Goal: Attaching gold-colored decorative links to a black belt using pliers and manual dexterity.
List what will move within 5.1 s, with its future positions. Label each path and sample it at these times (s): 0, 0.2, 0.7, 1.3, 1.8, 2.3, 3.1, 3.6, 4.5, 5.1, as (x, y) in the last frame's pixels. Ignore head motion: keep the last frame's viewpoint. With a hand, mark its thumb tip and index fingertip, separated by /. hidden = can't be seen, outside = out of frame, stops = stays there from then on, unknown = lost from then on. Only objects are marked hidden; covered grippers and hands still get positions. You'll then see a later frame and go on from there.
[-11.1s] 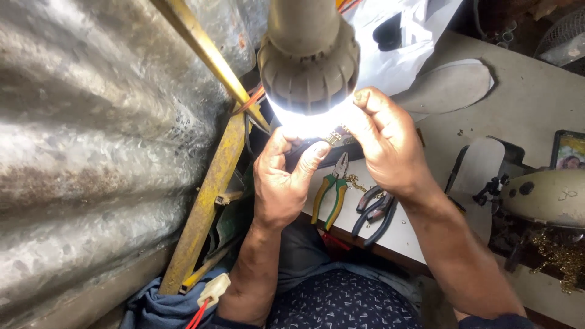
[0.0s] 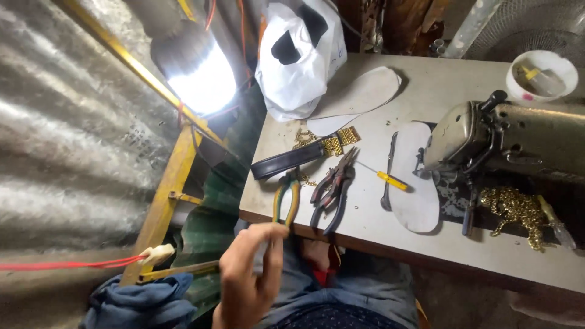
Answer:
yellow-handled screwdriver: (384, 176) (384, 176) (375, 161) (413, 171) (409, 149) (391, 147) stops
red and black long-nose pliers: (335, 179) (335, 179) (335, 179) (342, 175) (344, 171) (340, 168) (372, 167) (358, 165) stops
blue-handled cutting pliers: (332, 204) (332, 204) (332, 204) (332, 204) (332, 204) (332, 204) (332, 204) (341, 204) (332, 265) (324, 248)
left hand: (279, 241)/(282, 236) (305, 224)/(301, 214) (340, 192)/(331, 177) (337, 188)/(331, 181) (342, 192)/(331, 186) (337, 193)/(329, 187) (371, 200)/(364, 198) (343, 203)/(324, 183) (325, 257)/(316, 238) (318, 245)/(309, 228)
right hand: (501, 324)/(487, 272) (377, 238)/(377, 223) (389, 182)/(381, 168) (413, 191)/(415, 182) (397, 167)/(396, 149) (372, 170)/(368, 162) (389, 203)/(376, 188) (383, 196)/(377, 183) (357, 163)/(356, 163) (351, 205)/(355, 197)

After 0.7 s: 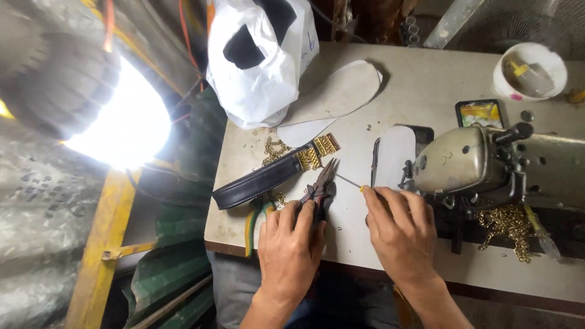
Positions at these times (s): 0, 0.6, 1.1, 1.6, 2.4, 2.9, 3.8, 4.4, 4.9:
yellow-handled screwdriver: (362, 187) (406, 200) (398, 170) (383, 178) stops
red and black long-nose pliers: (319, 189) (320, 194) (323, 194) (321, 193) (363, 205) stops
blue-handled cutting pliers: (324, 203) (324, 203) (324, 203) (324, 203) (324, 203) (320, 217) (314, 288) (304, 271) (321, 256)
left hand: (321, 221)/(311, 204) (317, 213)/(311, 207) (324, 220)/(311, 214) (318, 222)/(308, 215) (359, 234)/(350, 229) (326, 233)/(303, 212) (309, 300)/(298, 276) (300, 286)/(288, 265) (317, 275)/(304, 255)
right hand: (375, 203)/(367, 189) (402, 212)/(404, 203) (382, 181)/(380, 162) (356, 191)/(351, 181) (377, 231)/(363, 214) (370, 222)/(362, 207) (338, 181)/(337, 182) (334, 230)/(338, 222) (346, 209)/(347, 192)

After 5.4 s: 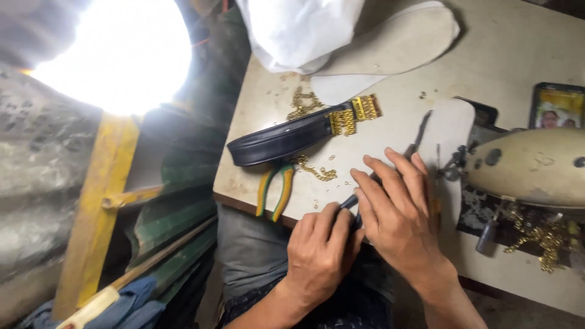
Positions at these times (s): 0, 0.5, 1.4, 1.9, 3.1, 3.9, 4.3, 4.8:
blue-handled cutting pliers: (350, 208) (344, 220) stops
green and yellow pliers: (276, 185) (277, 185) (251, 188) stops
short gold chain: (317, 171) (299, 166) (368, 159) (371, 159) (353, 173) (345, 177) stops
bunch of gold chain: (304, 102) (304, 102) (304, 102) (304, 102) (305, 99) (292, 110) (282, 165) (308, 168)
left hand: (361, 228)/(345, 214) (288, 189)/(266, 170) (261, 196)/(244, 182) (306, 208)/(321, 176) (302, 105)/(283, 101) (266, 99)/(264, 104) (257, 160)/(260, 160) (280, 115)/(283, 117)
right hand: (360, 186)/(355, 172) (302, 173)/(301, 161) (386, 168)/(386, 162) (388, 172)/(384, 167) (354, 185)/(353, 172) (352, 189)/(348, 171) (345, 183)/(338, 170) (346, 183)/(343, 172)

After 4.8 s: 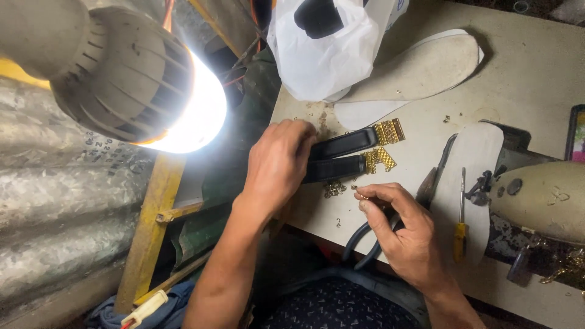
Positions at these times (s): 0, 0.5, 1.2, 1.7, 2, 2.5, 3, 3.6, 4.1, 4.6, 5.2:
black belt with gold link ends: (326, 158) (326, 158) (326, 158) (326, 158) (326, 158) (326, 158) (311, 165) (317, 150) (352, 128) (381, 156) (384, 189)
short gold chain: (360, 197) (377, 185) (295, 171) (270, 168) (267, 170) (268, 172) (365, 177) (372, 193) (373, 198) (390, 190) (399, 244)
left hand: (305, 141)/(307, 143) (313, 131)/(310, 130) (280, 187)/(279, 179) (261, 184)/(238, 161) (253, 191)/(222, 166) (254, 192)/(226, 164) (285, 191)/(274, 157) (294, 158)/(292, 137) (334, 153)/(328, 116) (363, 189)/(362, 151) (357, 129)/(366, 118)
right hand: (365, 205)/(361, 195) (380, 195)/(375, 184) (305, 189)/(296, 178) (278, 184)/(268, 172) (274, 186)/(265, 176) (274, 184)/(270, 181) (376, 186)/(370, 181) (395, 205)/(388, 199) (393, 209)/(389, 203) (397, 196)/(392, 193) (407, 243)/(404, 240)

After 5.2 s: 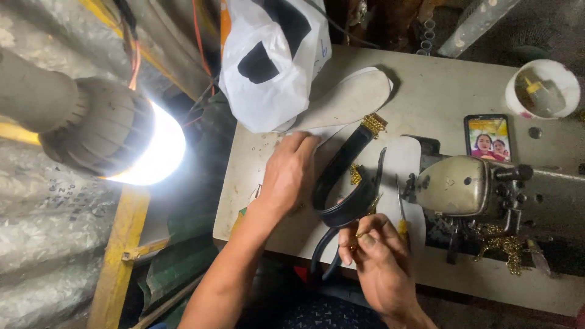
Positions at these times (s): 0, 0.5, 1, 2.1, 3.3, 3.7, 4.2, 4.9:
black belt with gold link ends: (340, 196) (332, 220) (327, 225) (349, 174) (418, 62) (359, 103) (352, 105) (343, 106)
green and yellow pliers: (244, 212) (244, 212) (244, 212) (244, 212) (244, 212) (254, 219) hidden hidden
short gold chain: (357, 239) (339, 271) (336, 270) (370, 203) (498, 113) (413, 137) (395, 139) (373, 142)
stacked pair of pale insoles: (343, 102) (345, 111) (337, 122) (258, 158) (396, 95) (367, 108) stops
left hand: (311, 148)/(317, 139) (327, 136)/(319, 115) (314, 142)/(306, 134) (236, 180)/(246, 174) (349, 118)/(358, 84) (236, 220)/(239, 203) (281, 189)/(266, 166) (273, 212)/(276, 192)
right hand: (363, 237)/(361, 235) (345, 267)/(342, 268) (342, 268)/(338, 270) (380, 206)/(371, 198) (568, 64)/(558, 56) (450, 98)/(451, 88) unknown

